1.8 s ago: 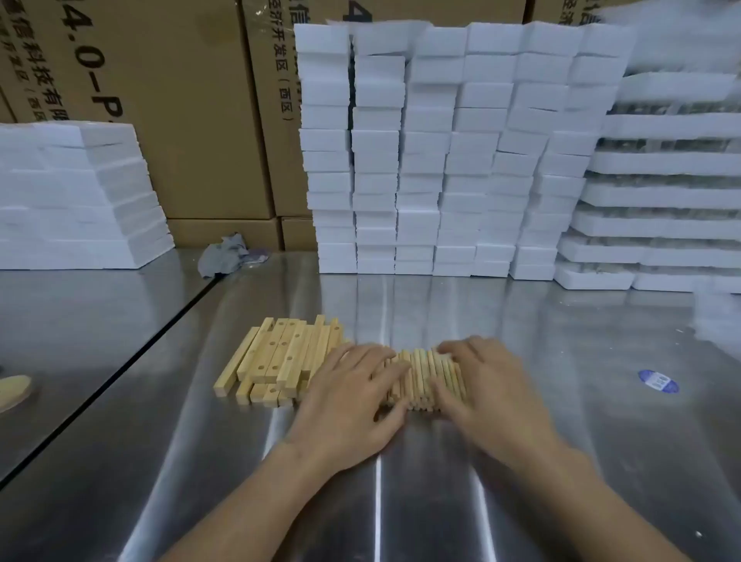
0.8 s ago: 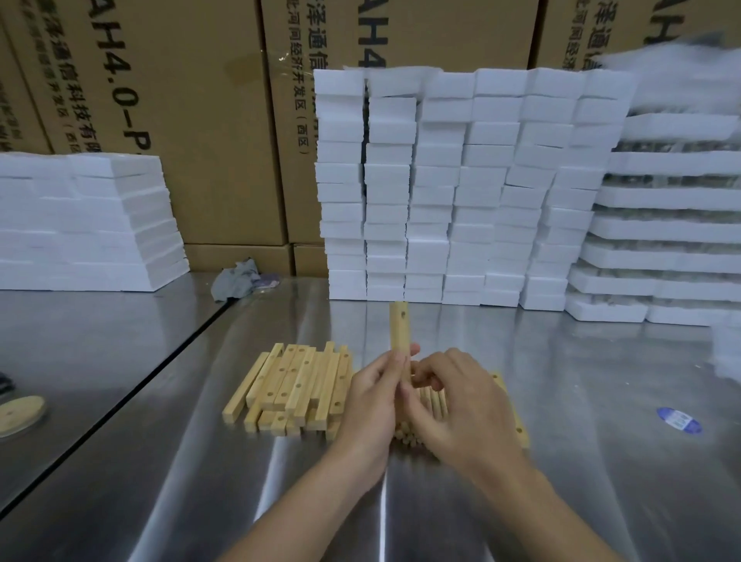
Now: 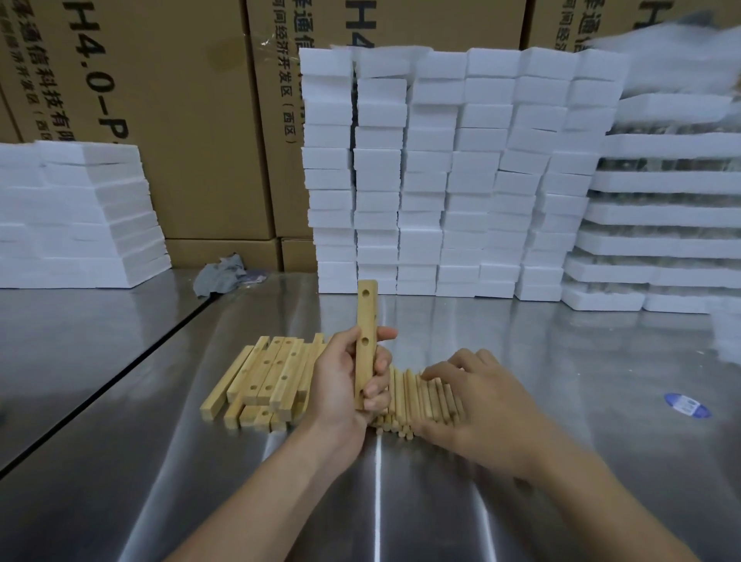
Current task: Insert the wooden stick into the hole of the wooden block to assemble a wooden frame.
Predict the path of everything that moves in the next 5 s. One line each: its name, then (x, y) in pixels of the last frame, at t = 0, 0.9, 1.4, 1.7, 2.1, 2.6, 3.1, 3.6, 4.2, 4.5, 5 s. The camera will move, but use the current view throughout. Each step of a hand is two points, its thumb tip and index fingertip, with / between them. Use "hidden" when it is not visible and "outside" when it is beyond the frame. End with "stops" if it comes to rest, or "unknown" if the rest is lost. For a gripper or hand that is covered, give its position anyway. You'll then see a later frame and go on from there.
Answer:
wooden block with three holes: (366, 344) (366, 341) (356, 336) (374, 343) (403, 356) (406, 350) (414, 346) (412, 371) (379, 404) (340, 381) (333, 381)
round wooden stick: hidden (424, 327) (426, 323) (453, 337) (455, 346) (464, 339) (470, 353) (456, 363) (442, 356) (340, 292) (317, 306)
left hand: (364, 330)/(399, 336) (394, 337)/(389, 324) (387, 332)/(387, 329) (400, 335)/(407, 335) (404, 333)/(417, 313) (409, 337)/(417, 312) (415, 341)/(426, 314) (418, 347)/(423, 341) (420, 345)/(412, 360) (332, 307)/(343, 322) (318, 322)/(335, 329)
right hand: (413, 424)/(419, 378) (463, 322)/(463, 309) (463, 322)/(461, 306) (466, 319)/(443, 329) (449, 339)/(450, 343) (449, 335)/(451, 331) (444, 332)/(451, 363) (451, 364)/(456, 369) (479, 299)/(440, 329) (466, 339)/(461, 348) (439, 427)/(428, 383)

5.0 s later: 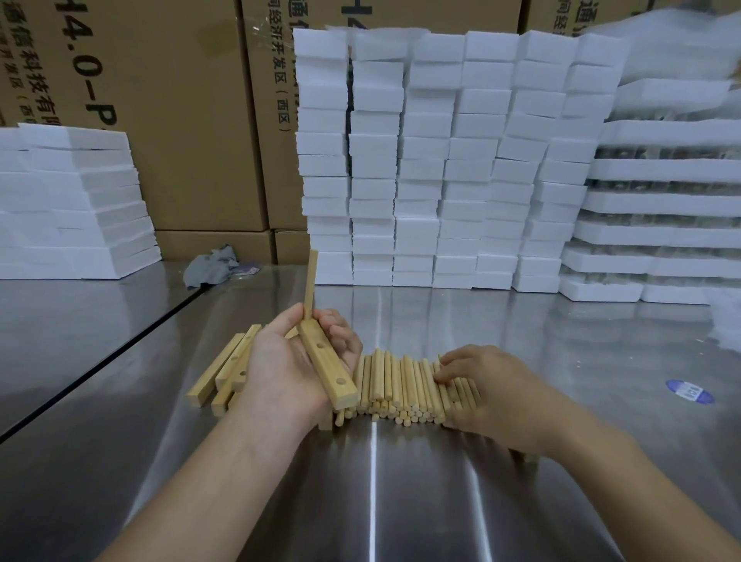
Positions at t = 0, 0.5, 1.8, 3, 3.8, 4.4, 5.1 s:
wooden block with three holes: (326, 363) (336, 369) (334, 368) (372, 386) (364, 394) (378, 405) (380, 396)
round wooden stick: (310, 284) (322, 288) (311, 283) (361, 289) (342, 299) (368, 304) (384, 306)
round wooden stick: hidden (429, 325) (373, 353) (408, 330) (402, 316) (409, 319) (427, 350)
left hand: (311, 301)/(329, 308) (322, 304)/(336, 314) (315, 299)/(325, 316) (385, 327)/(367, 326) (370, 303)/(377, 317) (395, 318)/(403, 333) (356, 316)/(380, 335)
right hand: (438, 412)/(426, 368) (463, 304)/(453, 296) (418, 348)/(411, 338) (412, 326)/(403, 327) (427, 321)/(429, 309) (436, 310)/(423, 311) (426, 350)/(420, 347)

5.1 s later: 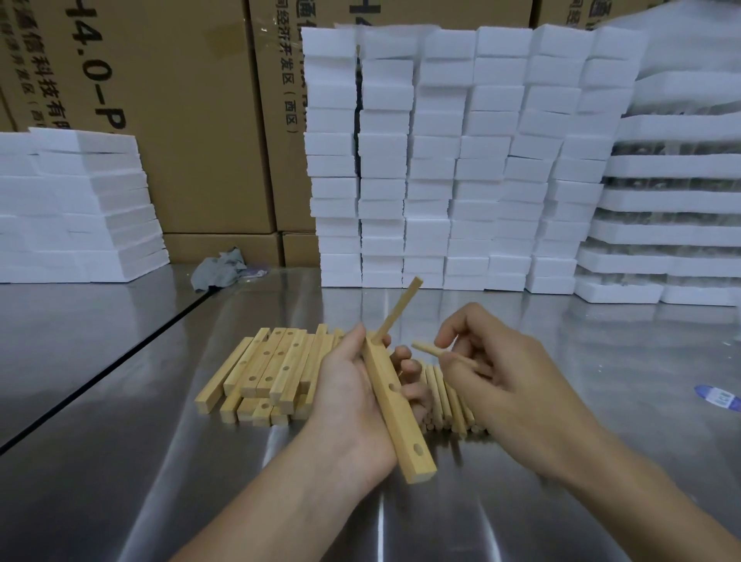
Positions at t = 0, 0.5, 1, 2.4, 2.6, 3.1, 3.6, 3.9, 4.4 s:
wooden block with three holes: (396, 403) (395, 397) (385, 351) (385, 372) (388, 374) (362, 360) (359, 364) (365, 367) (376, 370)
round wooden stick: (398, 308) (407, 307) (389, 265) (388, 289) (385, 288) (353, 279) (355, 286) (355, 294) (368, 285)
round wooden stick: (446, 355) (443, 373) (417, 305) (402, 332) (400, 337) (374, 307) (374, 315) (374, 315) (384, 314)
round wooden stick: hidden hidden hidden hidden hidden hidden hidden (437, 274) (425, 286)
left hand: (369, 319)/(395, 339) (370, 315)/(398, 333) (359, 281)/(386, 300) (362, 299)/(391, 314) (354, 297)/(380, 321) (333, 295)/(358, 311) (334, 297)/(358, 314) (352, 309)/(358, 323) (384, 289)/(373, 313)
right hand: (445, 355)/(439, 351) (423, 383)/(414, 376) (402, 321)/(404, 321) (409, 305)/(395, 315) (405, 305)/(401, 318) (423, 404)/(424, 362) (430, 374)/(427, 364) (481, 276)/(476, 268) (465, 291)/(465, 280)

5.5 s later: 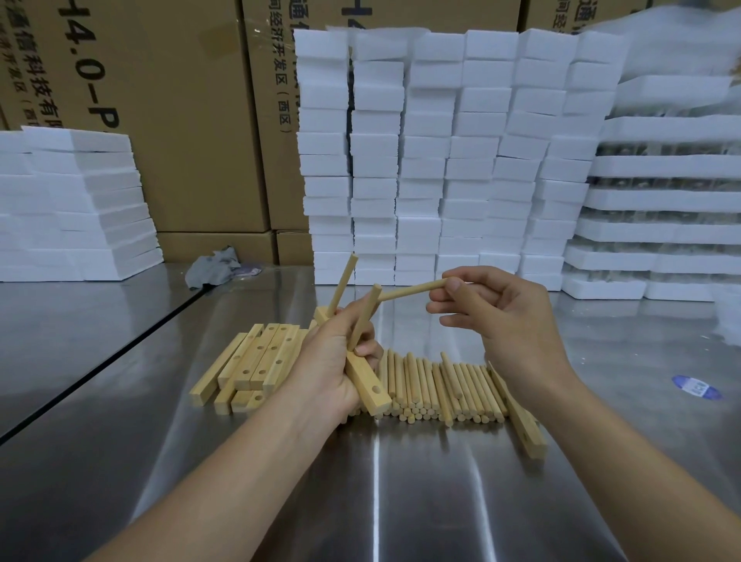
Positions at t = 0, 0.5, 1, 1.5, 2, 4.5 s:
wooden block with three holes: (358, 367) (370, 374) (352, 356) (346, 348) (352, 347) hidden
round wooden stick: (343, 284) (367, 292) (345, 283) (343, 271) (370, 271) hidden
round wooden stick: (365, 317) (382, 322) (367, 309) (366, 305) (388, 319) hidden
round wooden stick: (412, 289) (431, 291) (408, 354) (384, 358) (391, 380) hidden
left hand: (377, 298)/(367, 301) (382, 304)/(375, 323) (317, 294)/(346, 312) (308, 281)/(338, 303) (321, 268)/(345, 292) unknown
right hand: (455, 281)/(446, 278) (444, 282)/(429, 288) (387, 358)/(388, 367) (370, 365)/(366, 367) (374, 354)/(406, 407) unknown

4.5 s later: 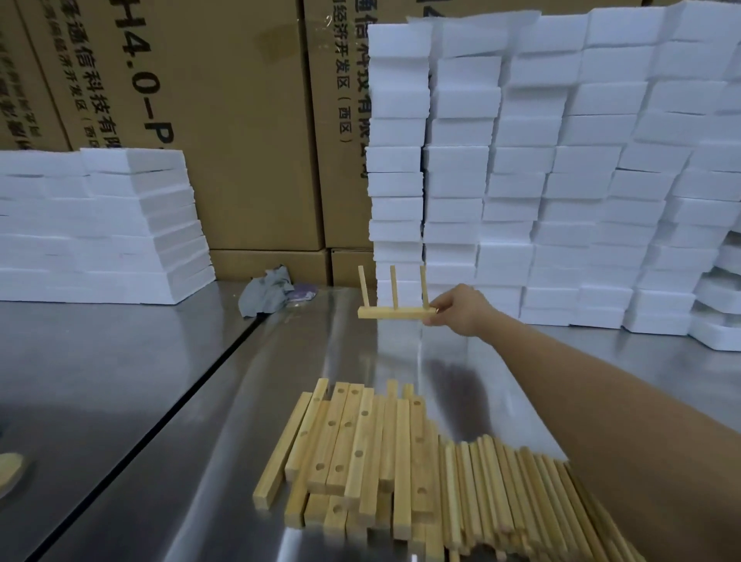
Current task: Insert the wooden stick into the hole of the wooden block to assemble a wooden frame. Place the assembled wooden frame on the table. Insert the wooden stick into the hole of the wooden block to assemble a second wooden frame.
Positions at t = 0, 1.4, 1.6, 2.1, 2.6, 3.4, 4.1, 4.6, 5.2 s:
wooden block with three holes: (281, 450) (281, 450) (281, 450) (283, 444) (285, 440) (565, 491) (509, 448) (471, 473) (484, 477)
round wooden stick: hidden hidden hidden hidden hidden hidden hidden (628, 453) (595, 464)

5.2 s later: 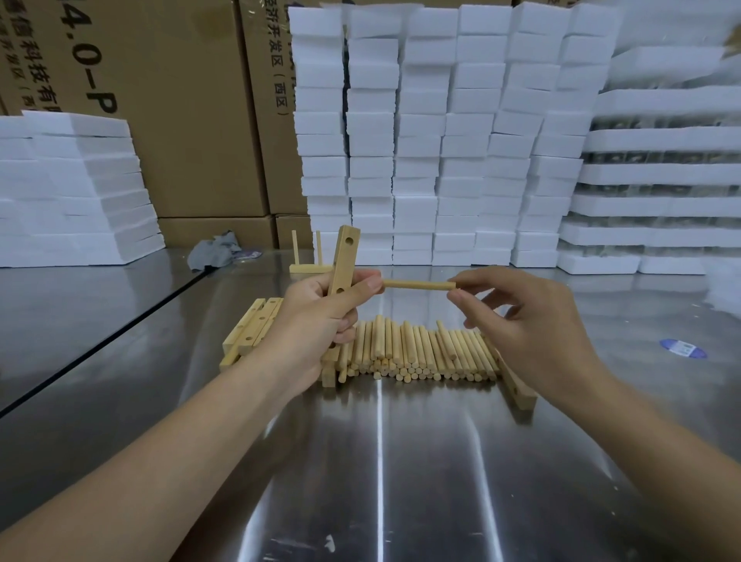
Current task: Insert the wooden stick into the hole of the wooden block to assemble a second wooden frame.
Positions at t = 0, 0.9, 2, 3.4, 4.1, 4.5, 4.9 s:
wooden block with three holes: (340, 284) (367, 312) (399, 310) (411, 324) (342, 318) (335, 324) (336, 325)
round wooden stick: (418, 284) (442, 275) (441, 305) (440, 326) (376, 251) (366, 257) (372, 262)
left hand: (375, 284)/(377, 283) (381, 264)/(408, 286) (413, 291)/(423, 307) (413, 311)/(414, 341) (339, 273)/(358, 287) (336, 278)/(351, 291) (339, 280)/(355, 295)
right hand: (455, 293)/(452, 284) (453, 281)/(438, 305) (436, 291)/(439, 336) (429, 307)/(434, 342) (445, 369)/(439, 328) (451, 367)/(452, 355) (460, 363)/(453, 357)

